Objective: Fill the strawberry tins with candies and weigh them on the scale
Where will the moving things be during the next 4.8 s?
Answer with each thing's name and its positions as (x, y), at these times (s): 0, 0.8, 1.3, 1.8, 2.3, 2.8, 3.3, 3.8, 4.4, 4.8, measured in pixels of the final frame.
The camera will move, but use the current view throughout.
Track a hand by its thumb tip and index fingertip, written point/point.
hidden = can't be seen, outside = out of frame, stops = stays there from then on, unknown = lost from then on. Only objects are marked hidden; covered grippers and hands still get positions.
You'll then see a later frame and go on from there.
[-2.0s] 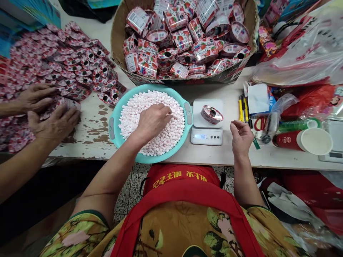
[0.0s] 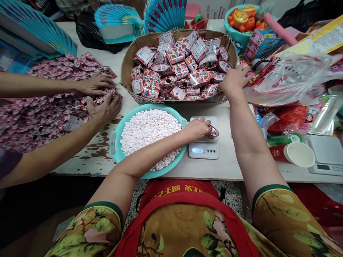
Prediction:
strawberry candy tin: (212, 131) (212, 128) (109, 89) (127, 105) (126, 109) (126, 109) (126, 109) hidden hidden hidden
strawberry candy tin: hidden (229, 145) (230, 146) (233, 146) (221, 142) (189, 141) (167, 144) (162, 139) (167, 135) (168, 134)
left hand: (206, 129)/(205, 130) (207, 129)/(206, 128) (119, 90)/(114, 94) (131, 103)/(128, 105) (165, 129)/(160, 127) (148, 118)/(146, 125) (122, 112)/(134, 123) (142, 111)/(145, 122) (159, 104)/(155, 118) (161, 102)/(156, 114)

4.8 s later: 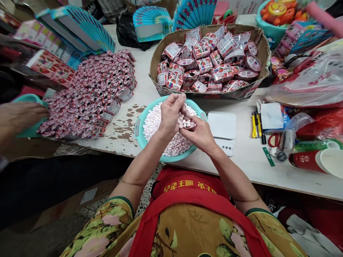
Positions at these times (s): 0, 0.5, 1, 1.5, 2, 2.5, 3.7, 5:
strawberry candy tin: (188, 124) (188, 125) (191, 125) (223, 126) stops
left hand: (189, 90)/(182, 102) (187, 88)/(181, 98) (177, 101)/(173, 103) (173, 118)/(172, 115) (174, 118)/(174, 118) (176, 127)/(176, 126) (223, 120)/(230, 121) (181, 123)/(181, 125)
right hand: (181, 129)/(183, 123) (180, 129)/(181, 121) (184, 130)/(186, 118) (215, 130)/(220, 118) (251, 137)/(259, 131) (252, 161)/(256, 160) (250, 162)/(253, 161) (249, 161)/(252, 161)

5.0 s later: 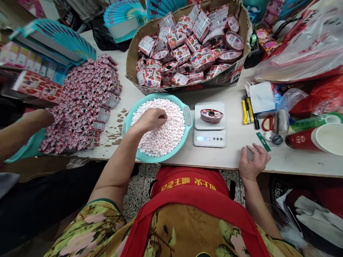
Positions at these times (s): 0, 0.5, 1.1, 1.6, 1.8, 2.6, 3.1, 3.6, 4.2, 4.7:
strawberry candy tin: (211, 116) (211, 116) (211, 116) (217, 117) (207, 96) (120, 109) stops
strawberry candy tin: hidden hidden hidden hidden hidden hidden (184, 95) (160, 121) (161, 115) (162, 113)
left hand: (165, 121)/(166, 123) (165, 117)/(166, 118) (205, 106)/(209, 105) (214, 123)/(224, 109) (201, 101)/(203, 93) (136, 105)/(136, 100) (164, 111)/(160, 114) (124, 92)/(139, 100) (143, 85)/(145, 93) (146, 83)/(147, 89)

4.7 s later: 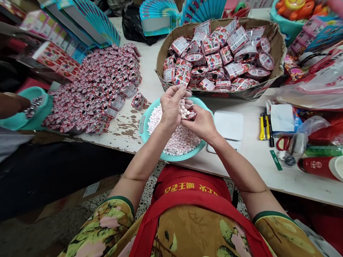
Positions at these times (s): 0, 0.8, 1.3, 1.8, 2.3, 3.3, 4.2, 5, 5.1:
strawberry candy tin: (190, 115) (193, 119) (195, 121) (195, 121) (198, 121) (227, 122) stops
strawberry candy tin: (198, 73) (198, 73) (198, 73) (198, 73) (198, 73) (196, 75) (181, 116) (184, 112) (183, 113)
left hand: (185, 83)/(183, 89) (201, 86)/(194, 94) (204, 89)/(197, 96) (196, 85)/(189, 93) (181, 90)/(177, 97) (183, 113)/(179, 115) (154, 78)/(163, 94) (169, 72)/(174, 90) (169, 71)/(175, 90)
right hand: (182, 120)/(185, 114) (183, 123)/(187, 117) (184, 125)/(189, 119) (185, 126)/(189, 118) (190, 125)/(196, 115) (196, 84)/(198, 74) (173, 123)/(173, 112) (175, 118)/(176, 111) (175, 118)/(177, 113)

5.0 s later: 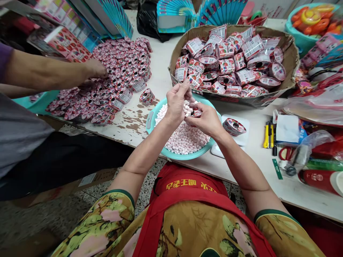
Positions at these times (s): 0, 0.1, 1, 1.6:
strawberry candy tin: (195, 113) (194, 113) (210, 118) (196, 119)
left hand: (188, 73)/(189, 91) (188, 71)/(191, 91) (195, 117)/(191, 118) (183, 79)/(190, 97)
right hand: (186, 118)/(187, 112) (186, 118)/(188, 113) (203, 122)/(207, 112) (189, 122)/(189, 114)

